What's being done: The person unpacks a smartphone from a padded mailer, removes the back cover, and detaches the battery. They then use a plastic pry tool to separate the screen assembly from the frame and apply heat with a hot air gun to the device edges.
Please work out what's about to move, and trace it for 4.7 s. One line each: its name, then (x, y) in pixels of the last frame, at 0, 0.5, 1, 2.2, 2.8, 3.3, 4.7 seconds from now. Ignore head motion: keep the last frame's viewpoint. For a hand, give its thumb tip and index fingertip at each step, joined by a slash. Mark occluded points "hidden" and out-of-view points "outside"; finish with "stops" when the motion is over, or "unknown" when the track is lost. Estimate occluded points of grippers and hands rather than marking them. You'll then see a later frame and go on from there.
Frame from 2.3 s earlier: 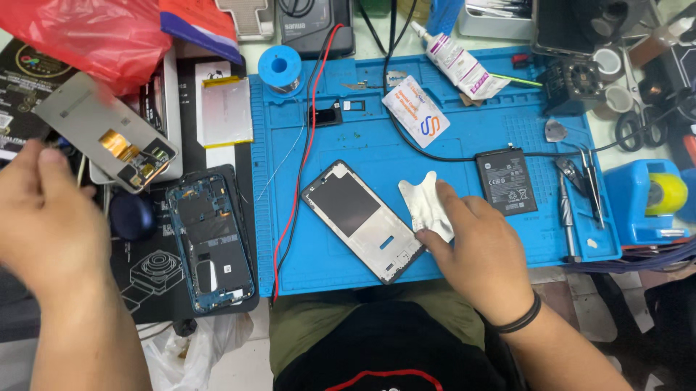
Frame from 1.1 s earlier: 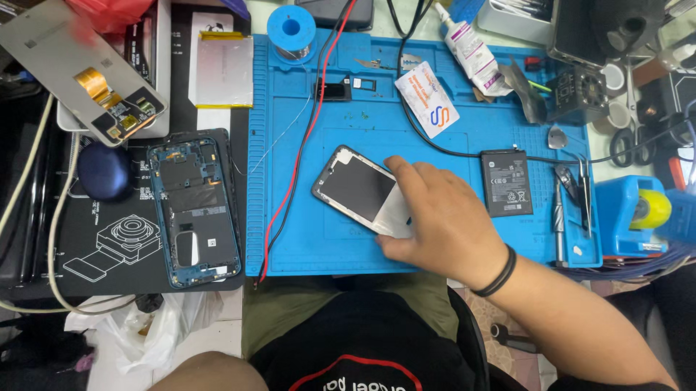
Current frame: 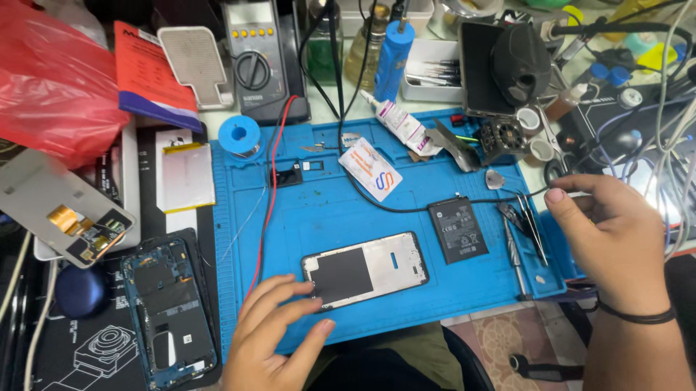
phone mid-frame with silver and black plate: (364, 270) (365, 269) (366, 268) (368, 274) (386, 266) (390, 268) (392, 268)
blue rotary glue-remover tool: (393, 60) (393, 60) (398, 50) (530, 331) (544, 313) (541, 301) (488, 290)
left hand: (325, 330)/(313, 307) (346, 319)/(316, 277) (349, 311)/(289, 252) (341, 321)/(299, 253) (390, 283)/(380, 244) (387, 279)/(375, 242) (392, 276)/(377, 239)
right hand: (550, 198)/(558, 188) (450, 159)/(461, 137) (377, 35)/(405, 30) (522, 351)/(487, 295) (527, 331)/(496, 273) (535, 324)/(499, 269) (488, 318)/(443, 269)

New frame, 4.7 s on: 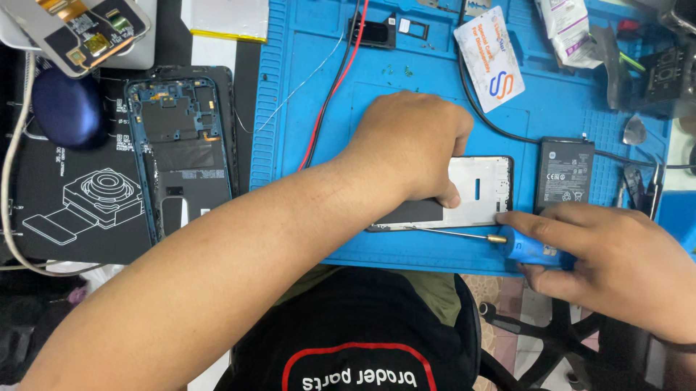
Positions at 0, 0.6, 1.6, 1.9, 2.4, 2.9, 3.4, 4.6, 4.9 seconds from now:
phone mid-frame with silver and black plate: (451, 195) (449, 197) (452, 194) (453, 195) (448, 194) (422, 187) (418, 191) stops
blue rotary glue-remover tool: (555, 253) (515, 254) (583, 253) (576, 257) (592, 286) (569, 352) (558, 359) (549, 337) (549, 327)
left hand: (448, 205)/(447, 158) (447, 205)/(445, 157) (444, 206)/(442, 159) (444, 205)/(442, 159) (438, 204)/(437, 161) (462, 305)/(479, 241) (460, 321)/(507, 244) (473, 312)/(506, 223) (482, 301)/(508, 208)
right hand: (531, 278)/(498, 213) (491, 270)/(466, 216) (552, 271)/(531, 211) (546, 277)/(519, 216) (554, 297)/(556, 239) (549, 345)/(536, 301) (531, 347)/(533, 330) (519, 323)/(526, 307) (514, 309)/(536, 301)

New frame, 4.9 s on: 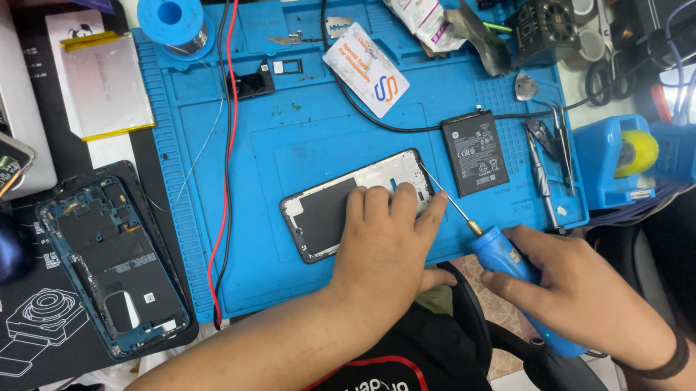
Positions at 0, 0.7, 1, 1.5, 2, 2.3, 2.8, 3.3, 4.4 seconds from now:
phone mid-frame with silver and black plate: (355, 201) (352, 199) (352, 200) (351, 200) (352, 198) (348, 196) (346, 176) (350, 185) (340, 210)
blue rotary glue-remover tool: (522, 288) (509, 272) (511, 270) (513, 272) (516, 275) (500, 261) (478, 258) (447, 250) (458, 260)
left hand: (449, 285)/(440, 193) (448, 281)/(438, 190) (448, 279)/(440, 190) (447, 280)/(441, 191) (445, 283)/(441, 194) (440, 277)/(435, 191) (402, 254)/(394, 182) (368, 177)/(370, 135) (386, 156)/(383, 147)
right hand: (485, 281)/(505, 266) (475, 270)/(496, 255) (478, 267)/(483, 231) (479, 270)/(495, 249) (480, 273)/(496, 253) (463, 264)/(479, 239) (452, 264)/(461, 226) (425, 255)/(432, 218) (442, 249)/(443, 222)

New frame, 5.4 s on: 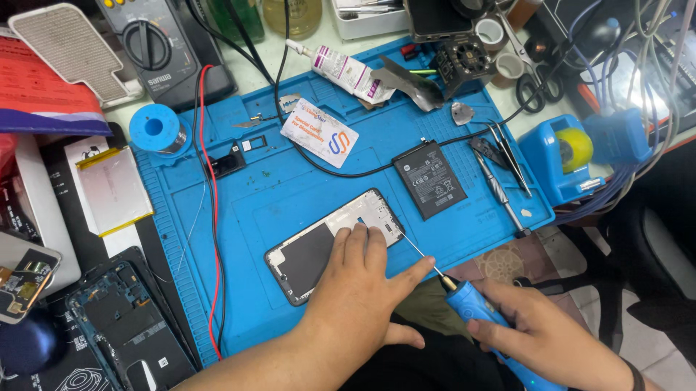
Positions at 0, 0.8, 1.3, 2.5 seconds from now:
phone mid-frame with silver and black plate: (332, 243) (332, 244) (333, 244) (340, 255)
blue rotary glue-remover tool: (495, 331) (498, 326) (496, 327) (519, 225)
left hand: (421, 347)/(430, 257) (429, 345)/(429, 253) (427, 344)/(422, 252) (317, 292)/(326, 205)
right hand: (472, 330)/(459, 304) (476, 325)/(466, 296) (469, 323)/(457, 297) (509, 255)/(482, 202)

